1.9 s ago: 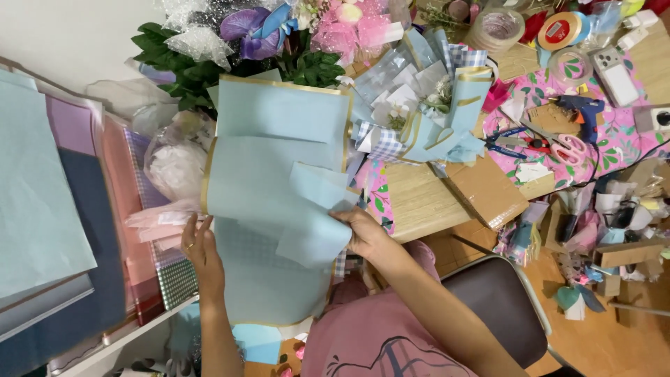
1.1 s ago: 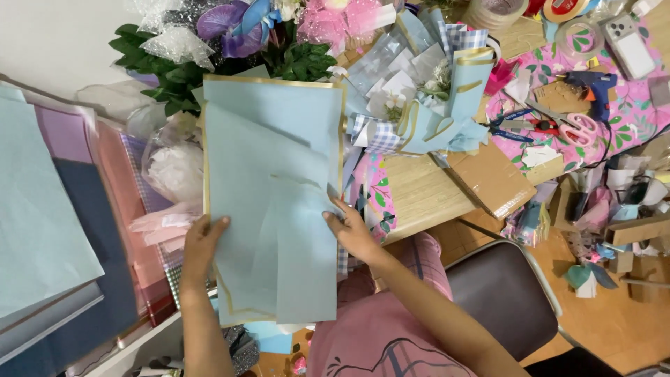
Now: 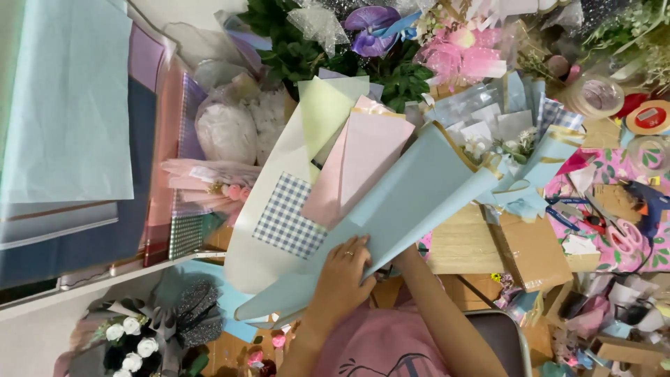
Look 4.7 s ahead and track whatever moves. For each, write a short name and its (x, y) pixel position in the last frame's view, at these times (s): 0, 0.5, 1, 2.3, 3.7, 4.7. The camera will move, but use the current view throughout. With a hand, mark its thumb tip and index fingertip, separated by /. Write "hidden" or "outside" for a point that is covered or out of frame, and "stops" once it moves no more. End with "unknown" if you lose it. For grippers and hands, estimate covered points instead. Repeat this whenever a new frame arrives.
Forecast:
large light blue gold-edged wrapping paper: (382, 215) (359, 216) (334, 191) (330, 177) (339, 186) (335, 184)
stack of assorted wrapping paper offcuts: (330, 173) (330, 173) (330, 173) (397, 221) (400, 226) (400, 230)
left hand: (367, 276)/(366, 269) (325, 243)/(327, 228) (320, 230)/(296, 201) (356, 227)/(335, 212) (376, 236)/(354, 218) (376, 232)/(356, 217)
right hand: (378, 216)/(383, 209) (374, 211)/(383, 204) (371, 203)/(380, 200) (400, 255)/(405, 241) (379, 253)/(385, 236) (387, 244)/(391, 239)

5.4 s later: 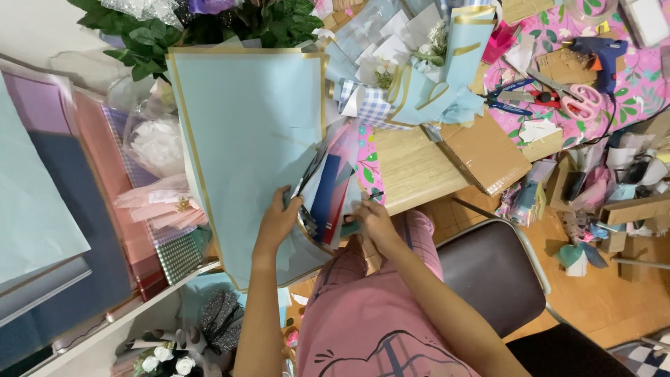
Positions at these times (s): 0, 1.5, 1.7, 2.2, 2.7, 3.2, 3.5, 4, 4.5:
stack of assorted wrapping paper offcuts: (327, 188) (325, 183) (326, 181) (323, 182) (313, 178) (327, 184) (323, 180) (325, 187) (321, 178)
small light blue gold-edged paper square: hidden hidden hidden (339, 182) (353, 197) (424, 176) stops
right hand: (353, 207)/(348, 206) (349, 205)/(353, 206) (353, 205)/(358, 202) (316, 208)/(323, 199) (379, 205)/(376, 191) (394, 205)/(392, 190) (323, 214)/(322, 206) (354, 210)/(352, 199) (304, 236)/(298, 200)

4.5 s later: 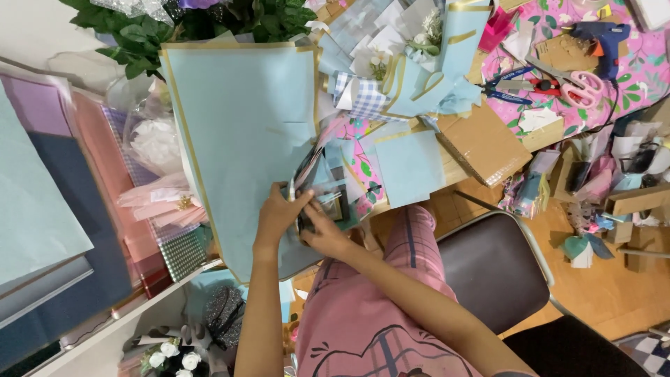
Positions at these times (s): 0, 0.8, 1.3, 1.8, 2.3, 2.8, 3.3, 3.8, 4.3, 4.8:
large light blue gold-edged wrapping paper: (245, 155) (244, 157) (244, 157) (244, 157) (244, 159) (236, 157) (237, 158) (241, 161) (236, 159) (230, 154)
narrow light blue paper piece: hidden hidden hidden hidden hidden hidden (344, 173) (410, 194) (335, 217) (315, 225)
left hand: (314, 189)/(286, 187) (312, 188)/(284, 189) (298, 191)/(283, 189) (311, 190)/(283, 185) (316, 188)/(286, 184) (297, 182)/(275, 182) (298, 188)/(283, 186) (303, 190)/(286, 186) (302, 180)/(278, 179) (306, 187)/(285, 179)
right hand: (303, 231)/(296, 195) (308, 194)/(310, 196) (349, 205)/(347, 199) (303, 209)/(295, 206) (307, 205)/(311, 193) (354, 203)/(351, 185) (355, 175)/(351, 177) (417, 191)/(420, 191) (337, 210)/(333, 188) (319, 226)/(302, 202)

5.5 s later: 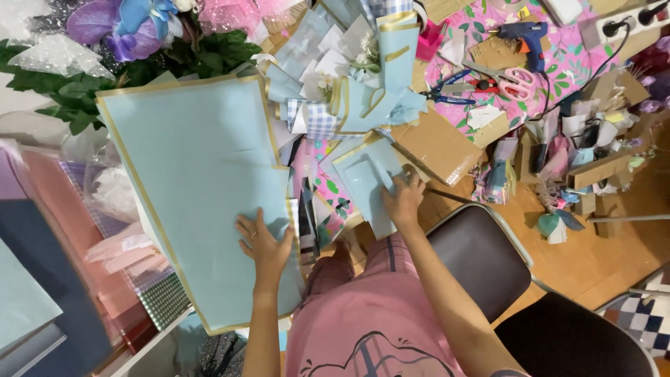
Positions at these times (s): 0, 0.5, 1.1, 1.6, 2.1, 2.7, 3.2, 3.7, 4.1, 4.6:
large light blue gold-edged wrapping paper: (207, 204) (252, 185) stops
small light blue gold-edged paper square: (372, 183) (369, 176) (468, 205) (633, 52) outside outside outside outside (479, 83) (471, 101)
left hand: (291, 227)/(258, 212) (320, 228)/(320, 210) (375, 204)/(367, 209) (410, 148)/(409, 145) (474, 109)/(470, 115) (494, 104)/(485, 119) (492, 100)/(486, 112) (443, 130)/(449, 141) (400, 141)/(409, 149) (408, 145)/(420, 157)
right hand: (383, 189)/(391, 183) (369, 191)/(379, 188) (411, 184)/(414, 193) (461, 113)/(458, 115) (529, 87)/(525, 99) (558, 87)/(555, 99) (558, 80)/(552, 92) (484, 94)/(485, 105) (434, 93)/(435, 99) (445, 103)/(447, 109)

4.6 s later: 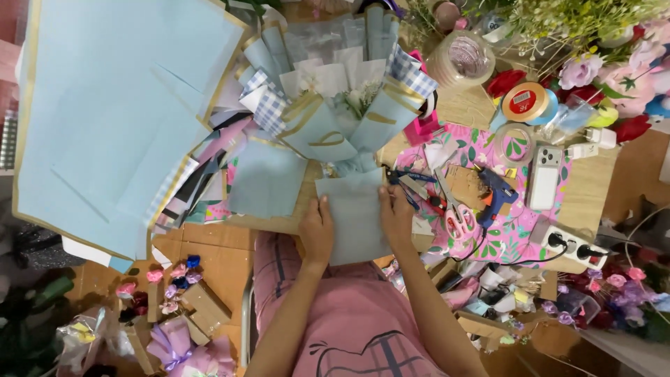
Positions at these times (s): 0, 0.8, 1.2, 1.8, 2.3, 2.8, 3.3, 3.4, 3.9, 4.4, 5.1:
small light blue gold-edged paper square: (354, 216) (356, 217) (357, 217) (364, 214) (367, 217) (387, 231) (382, 221) (384, 215) (382, 212) (377, 223) (358, 193)
left hand: (324, 197)/(326, 215) (323, 200)/(328, 217) (325, 200)/(329, 215) (348, 203)/(360, 182) (359, 188)/(368, 170) (376, 202)/(373, 218) (369, 206)/(367, 228) (365, 204)/(371, 217) (367, 206)/(360, 221) (365, 195)/(361, 211) (342, 164)/(335, 146)
right hand: (383, 189)/(383, 195) (385, 185)/(383, 194) (384, 185)/(384, 195) (387, 185)/(386, 194) (391, 187)/(388, 195) (411, 196)/(410, 186) (384, 225)/(382, 219) (383, 223)/(382, 218) (381, 222)/(382, 223) (389, 230)/(384, 233) (422, 302)/(421, 302)

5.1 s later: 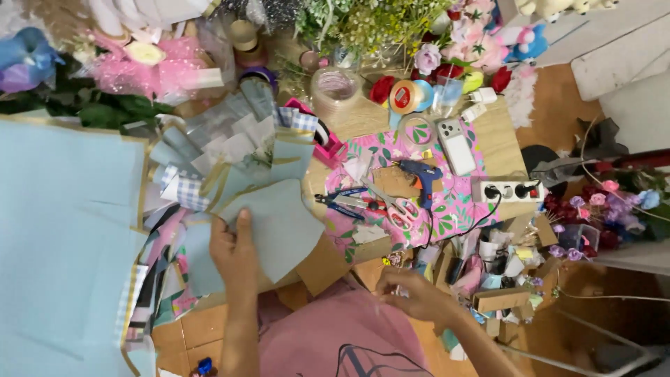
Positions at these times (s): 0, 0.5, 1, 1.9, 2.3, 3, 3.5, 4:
small light blue gold-edged paper square: (272, 228) (287, 257) (290, 264) (289, 269) (298, 268) (295, 266) (286, 269) (290, 264)
left hand: (243, 212)/(237, 199) (272, 235)/(282, 226) (282, 239)/(289, 232) (276, 246)/(278, 251) (285, 243)/(291, 240) (288, 242)/(294, 242) (277, 245)/(279, 259) (292, 237)/(297, 235)
right hand: (377, 297)/(379, 298) (383, 185)/(395, 184) (392, 188)/(396, 181) (394, 191)/(392, 188) (399, 194)/(395, 185) (395, 172)/(398, 163) (386, 185)/(392, 174) (349, 192)/(350, 180)

